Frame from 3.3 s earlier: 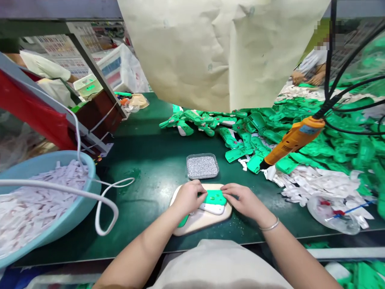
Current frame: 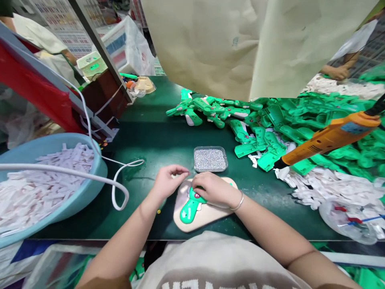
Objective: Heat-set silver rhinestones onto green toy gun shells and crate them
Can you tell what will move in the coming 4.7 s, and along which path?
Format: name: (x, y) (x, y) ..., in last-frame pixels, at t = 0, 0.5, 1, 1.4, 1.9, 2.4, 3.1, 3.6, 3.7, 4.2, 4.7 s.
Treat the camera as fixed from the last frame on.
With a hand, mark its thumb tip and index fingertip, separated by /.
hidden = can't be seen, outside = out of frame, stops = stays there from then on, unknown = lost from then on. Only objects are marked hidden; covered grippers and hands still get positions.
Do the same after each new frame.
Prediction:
orange electric screwdriver: (329, 139) (329, 139) (316, 138) (284, 161) (271, 163) (266, 155) (267, 155) (263, 151) (284, 154) (271, 177) (263, 185)
left hand: (187, 173)/(189, 173) (193, 202)/(195, 202) (206, 160)/(209, 159) (207, 155)/(211, 157) (202, 197)/(208, 201) (197, 186)/(199, 187) (189, 205)/(190, 204) (189, 200)/(190, 194) (190, 200)/(189, 195) stops
right hand: (195, 188)/(193, 192) (201, 188)/(198, 191) (275, 151)/(278, 148) (279, 179)/(247, 169) (273, 183)/(240, 174) (268, 170)/(239, 165) (267, 173)/(239, 167) (272, 168)/(241, 165) (284, 176)/(244, 169) (268, 190)/(237, 187) (259, 190)/(234, 188)

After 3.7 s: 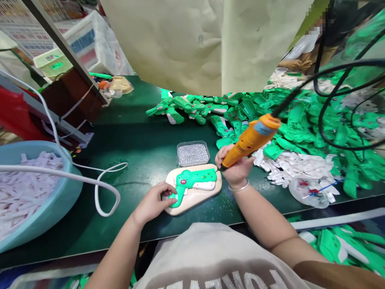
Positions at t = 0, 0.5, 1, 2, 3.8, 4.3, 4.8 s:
green and white toy gun: (191, 178) (191, 178) (191, 178) (191, 178) (191, 178) (137, 230) hidden
orange electric screwdriver: (250, 141) (241, 163) (236, 172) (212, 168) (215, 158) (293, 116) (293, 116)
left hand: (176, 198)/(176, 194) (175, 197)/(177, 196) (176, 195)/(177, 195) (190, 184)/(192, 170) (184, 200)/(185, 178) (152, 219)/(154, 197) unknown
right hand: (252, 161)/(222, 160) (240, 175)/(216, 177) (233, 176)/(214, 179) (214, 177)/(197, 180) (216, 177)/(191, 175) unknown

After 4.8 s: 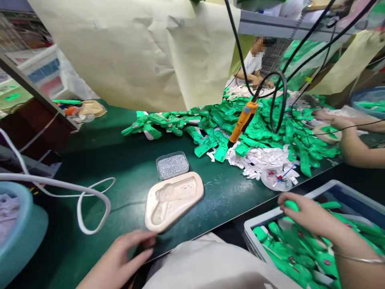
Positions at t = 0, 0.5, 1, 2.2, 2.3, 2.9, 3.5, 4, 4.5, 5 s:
green and white toy gun: (296, 209) (162, 198) (159, 196) (167, 191) stops
right hand: (275, 205)/(278, 205) (187, 195)/(184, 186) (166, 219)/(165, 212) (179, 167)/(175, 169) (179, 166)/(175, 168) (192, 178)/(193, 182) (177, 163)/(177, 165) (184, 171)/(181, 170) (193, 193)/(192, 196) (179, 168)/(179, 168)

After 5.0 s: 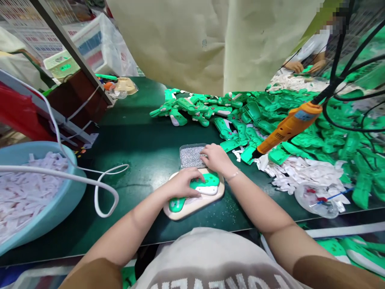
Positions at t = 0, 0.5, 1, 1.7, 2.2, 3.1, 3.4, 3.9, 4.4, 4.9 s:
orange electric screwdriver: (289, 128) (289, 128) (289, 128) (289, 128) (289, 128) (236, 151) (264, 152) (248, 160) (211, 155) (212, 169)
left hand: (200, 188)/(203, 180) (191, 155)/(193, 158) (180, 163)/(184, 161) (180, 198)/(183, 192) (194, 161)/(196, 160) (191, 164)/(194, 166) (171, 192)/(169, 196) (178, 203)/(179, 204) (176, 203)/(179, 204) (174, 206)/(179, 205)
right hand: (201, 158)/(200, 158) (196, 157)/(190, 159) (185, 178)/(179, 181) (185, 185)/(180, 188) (217, 176)/(213, 171) (237, 164)/(221, 162) (259, 174)/(227, 168) (248, 180)/(219, 173) (216, 169)/(200, 168) (216, 183)/(197, 181)

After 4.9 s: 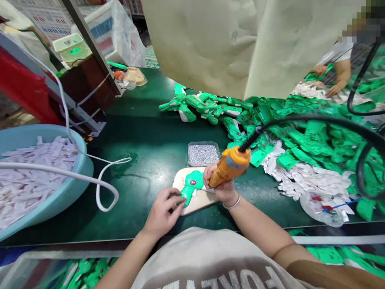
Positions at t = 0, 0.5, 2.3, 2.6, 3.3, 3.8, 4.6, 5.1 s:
green and white toy gun: hidden hidden (276, 252) (273, 249) (199, 177) (203, 180) stops
orange electric screwdriver: (229, 166) (198, 156) (308, 136) stops
left hand: (181, 201)/(186, 200) (180, 215)/(187, 205) unknown
right hand: (233, 181)/(209, 177) (201, 168)/(186, 168) unknown

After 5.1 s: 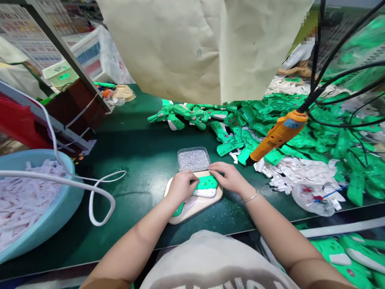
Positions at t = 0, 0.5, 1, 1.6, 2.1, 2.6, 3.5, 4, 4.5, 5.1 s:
left hand: (195, 180)/(198, 182) (191, 160)/(193, 160) (194, 162)/(198, 162) (198, 191)/(201, 194) (189, 162)/(190, 161) (189, 157)/(193, 157) (180, 198)/(184, 198) (178, 202)/(175, 193) (190, 164)/(192, 164) (187, 160)/(192, 160)
right hand: (211, 170)/(204, 171) (200, 156)/(196, 160) (211, 186)/(212, 191) (210, 176)/(206, 176) (199, 156)/(197, 158) (194, 159)/(197, 165) (188, 181)/(189, 180) (177, 186)/(178, 189) stops

